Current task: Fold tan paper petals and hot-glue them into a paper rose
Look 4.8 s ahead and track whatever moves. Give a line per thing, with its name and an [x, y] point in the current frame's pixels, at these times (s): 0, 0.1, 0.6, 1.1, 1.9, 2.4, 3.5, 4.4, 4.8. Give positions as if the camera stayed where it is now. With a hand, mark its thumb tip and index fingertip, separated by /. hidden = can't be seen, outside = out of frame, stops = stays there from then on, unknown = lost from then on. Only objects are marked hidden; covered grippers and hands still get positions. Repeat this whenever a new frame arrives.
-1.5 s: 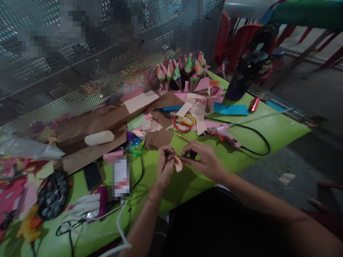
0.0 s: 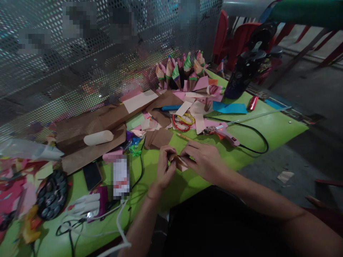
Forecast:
tan paper rose: [178, 161] [178, 161] [178, 162] [178, 159] [172, 155] stops
left hand: [176, 159]/[175, 154] [176, 159]/[175, 155] [176, 160]/[177, 156] [176, 158]/[174, 153] [171, 151]/[169, 149] unknown
right hand: [180, 155]/[184, 159] [180, 154]/[184, 159] [181, 154]/[184, 159] [181, 153]/[183, 156] [177, 158]/[177, 156] [180, 154]/[180, 157] [177, 152]/[176, 156] [183, 153]/[178, 155] [186, 149]/[182, 148]

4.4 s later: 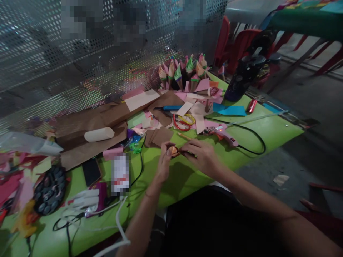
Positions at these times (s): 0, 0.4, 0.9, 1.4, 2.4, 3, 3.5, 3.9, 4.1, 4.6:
pink hot glue gun: [222, 133] [222, 133] [222, 133] [222, 132] [198, 149] [197, 151] stops
left hand: [170, 148]/[172, 147] [168, 148]/[172, 147] [166, 148]/[172, 146] [165, 147]/[171, 146] stops
right hand: [183, 151]/[179, 153] [187, 147]/[182, 147] [224, 140]/[228, 137] [220, 141]/[221, 135] [192, 154]/[201, 157] [192, 156]/[201, 158] stops

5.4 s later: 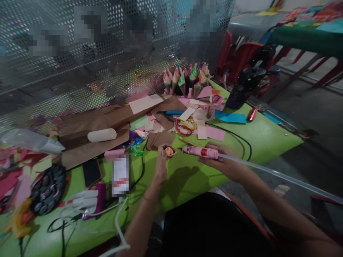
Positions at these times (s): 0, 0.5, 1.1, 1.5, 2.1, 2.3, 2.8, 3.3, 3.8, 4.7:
pink hot glue gun: [204, 152] [230, 134] [233, 140] stops
left hand: [163, 148]/[167, 150] [163, 150]/[168, 150] [166, 152]/[170, 150] [167, 153]/[172, 151] [168, 153]/[172, 151] [168, 153]/[172, 151] [168, 153]/[172, 151] [168, 153]/[172, 151] [167, 155]/[171, 151] [168, 165]/[171, 152]
right hand: [198, 158]/[204, 161] [228, 135]/[235, 144] [190, 153]/[184, 154] [180, 155]/[178, 156] [180, 155]/[180, 157] [180, 155]/[179, 158] [181, 155]/[181, 159] [181, 154]/[179, 157] [180, 155]/[179, 156] [177, 159]/[177, 162]

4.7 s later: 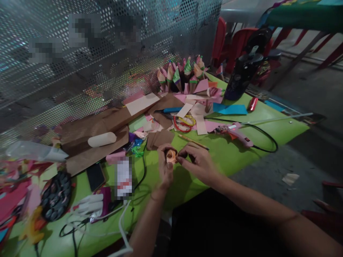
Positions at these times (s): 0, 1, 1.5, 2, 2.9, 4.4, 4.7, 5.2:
tan paper rose: [171, 156] [176, 159] [178, 161] [177, 162] [177, 162] [175, 158] [172, 157] [169, 154]
left hand: [169, 164]/[172, 150] [181, 165]/[175, 150] [184, 169]/[176, 150] [185, 170]/[176, 151] [185, 169]/[177, 152] [179, 166]/[173, 149] [174, 162]/[171, 150] [164, 156]/[168, 149]
right hand: [177, 157]/[178, 160] [182, 154]/[182, 157] [181, 155]/[183, 158] [181, 153]/[183, 157] [183, 153]/[183, 155] [179, 153]/[179, 155] [180, 151]/[180, 152] [179, 152]/[173, 152]

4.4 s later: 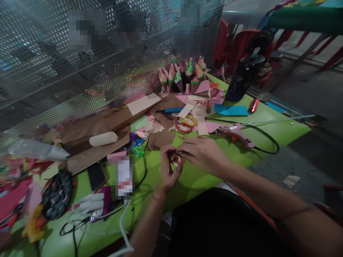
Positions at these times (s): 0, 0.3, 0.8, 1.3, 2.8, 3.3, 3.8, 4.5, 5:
tan paper rose: [176, 158] [173, 157] [171, 154] [169, 151] hidden [167, 142] stops
left hand: [180, 166]/[175, 150] [175, 162]/[172, 150] [166, 156]/[169, 149] [171, 153]/[170, 148] unknown
right hand: [180, 153]/[180, 155] [181, 151]/[181, 152] [180, 152]/[174, 152] [180, 152]/[174, 152] [174, 142]/[172, 142] [176, 141]/[173, 143] [175, 144]/[174, 146] [176, 147]/[174, 149] [176, 147]/[173, 149]

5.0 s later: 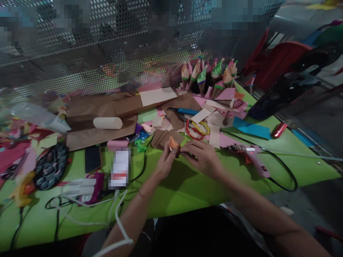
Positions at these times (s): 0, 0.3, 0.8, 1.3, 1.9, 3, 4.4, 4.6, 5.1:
tan paper rose: [174, 145] [174, 146] [175, 146] [174, 146] [173, 147] [174, 151] [179, 161] stops
left hand: [177, 148]/[178, 145] [177, 148]/[178, 145] [176, 147]/[178, 146] [174, 147]/[178, 144] [173, 149]/[176, 145] [179, 156]/[176, 143] [184, 166]/[180, 151] stops
right hand: [183, 152]/[178, 153] [182, 153]/[177, 153] [183, 153]/[178, 154] [182, 154]/[178, 153] [184, 151]/[183, 154] [180, 153]/[179, 153] [184, 155]/[186, 157] [184, 154]/[188, 157] [184, 153]/[184, 157]

